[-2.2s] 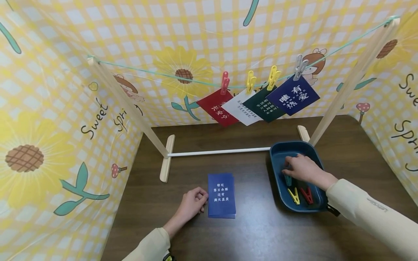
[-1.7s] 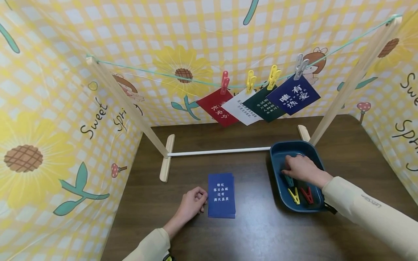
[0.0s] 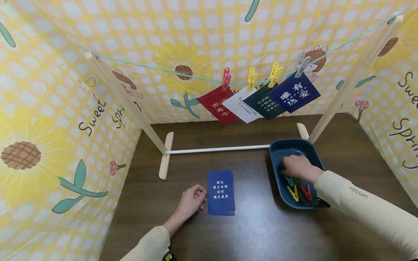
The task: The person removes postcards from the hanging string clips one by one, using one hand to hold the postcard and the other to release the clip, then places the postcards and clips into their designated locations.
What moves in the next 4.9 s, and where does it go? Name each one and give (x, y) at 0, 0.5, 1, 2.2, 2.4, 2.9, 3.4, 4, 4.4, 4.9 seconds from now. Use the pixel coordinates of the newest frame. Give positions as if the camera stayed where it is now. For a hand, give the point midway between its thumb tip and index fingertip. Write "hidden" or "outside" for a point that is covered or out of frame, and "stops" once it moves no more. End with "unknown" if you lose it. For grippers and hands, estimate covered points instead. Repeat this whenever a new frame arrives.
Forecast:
left hand: (200, 192) (200, 192) (199, 191) (201, 178) (202, 177) (202, 170) (201, 162) (206, 152) (205, 146) (202, 135)
right hand: (274, 171) (275, 167) (274, 162) (268, 165) (265, 162) (257, 155) (254, 155) (248, 147) (246, 136) (241, 119)

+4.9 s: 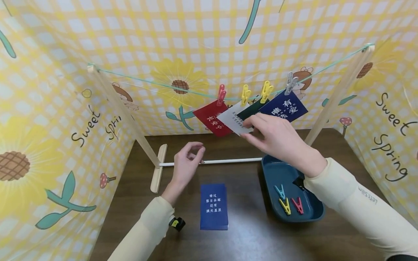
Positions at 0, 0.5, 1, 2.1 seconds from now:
left hand: (197, 147) (199, 137) (202, 131) (204, 129)
right hand: (235, 132) (228, 122) (222, 102) (214, 90)

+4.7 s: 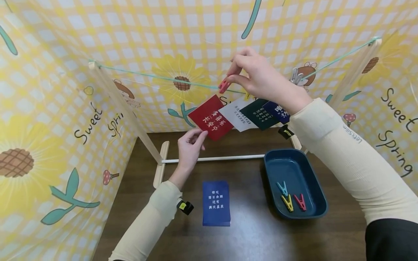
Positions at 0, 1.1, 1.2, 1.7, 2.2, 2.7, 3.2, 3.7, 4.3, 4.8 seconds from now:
red postcard: (212, 118) (202, 126) (202, 127) (203, 131) (203, 135) (203, 137) (207, 144) (209, 151) (213, 162) (212, 167)
red clothespin: (225, 86) (239, 93) (242, 94) (250, 103) (255, 113) (260, 123) (262, 130) (266, 135) (272, 142) (276, 150)
left hand: (200, 132) (191, 140) (191, 140) (192, 145) (192, 148) (191, 151) (193, 155) (194, 162) (198, 170) (197, 174)
right hand: (222, 78) (239, 89) (241, 90) (249, 99) (255, 110) (258, 120) (258, 127) (261, 134) (266, 139) (270, 146)

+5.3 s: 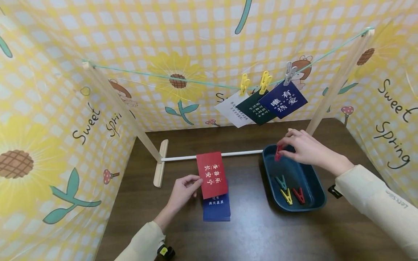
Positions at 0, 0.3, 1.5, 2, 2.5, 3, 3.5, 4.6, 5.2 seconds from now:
red postcard: (212, 175) (212, 178) (215, 191) (214, 193) (216, 196) stops
red clothespin: (278, 153) (280, 154) (288, 167) (289, 170) (289, 172) (290, 173) (291, 174) (295, 180) (294, 181)
left hand: (196, 180) (197, 182) (199, 193) (199, 195) (200, 198) (199, 197) (199, 199) stops
right hand: (271, 150) (272, 152) (278, 165) (278, 168) (278, 169) (278, 171) (280, 172) stops

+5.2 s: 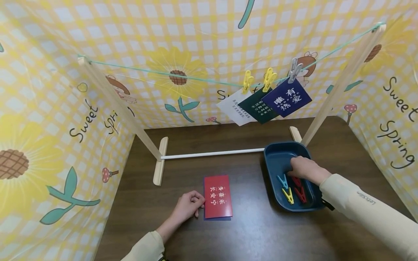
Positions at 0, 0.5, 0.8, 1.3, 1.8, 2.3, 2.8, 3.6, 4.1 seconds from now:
left hand: (198, 199) (198, 199) (197, 199) (198, 199) (197, 200) (195, 196) (194, 188) (200, 179) (206, 175)
right hand: (281, 174) (280, 173) (280, 173) (280, 174) (281, 173) (283, 172) (281, 176) (271, 171) (263, 166)

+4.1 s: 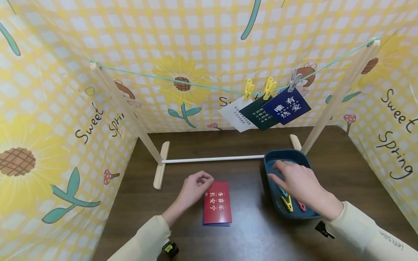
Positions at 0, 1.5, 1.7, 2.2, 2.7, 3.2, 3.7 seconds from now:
left hand: (207, 180) (222, 162) (223, 156) (224, 148) (226, 135) (228, 130) (229, 128)
right hand: (263, 172) (259, 142) (263, 130) (269, 109) (259, 92) (248, 83) (243, 85)

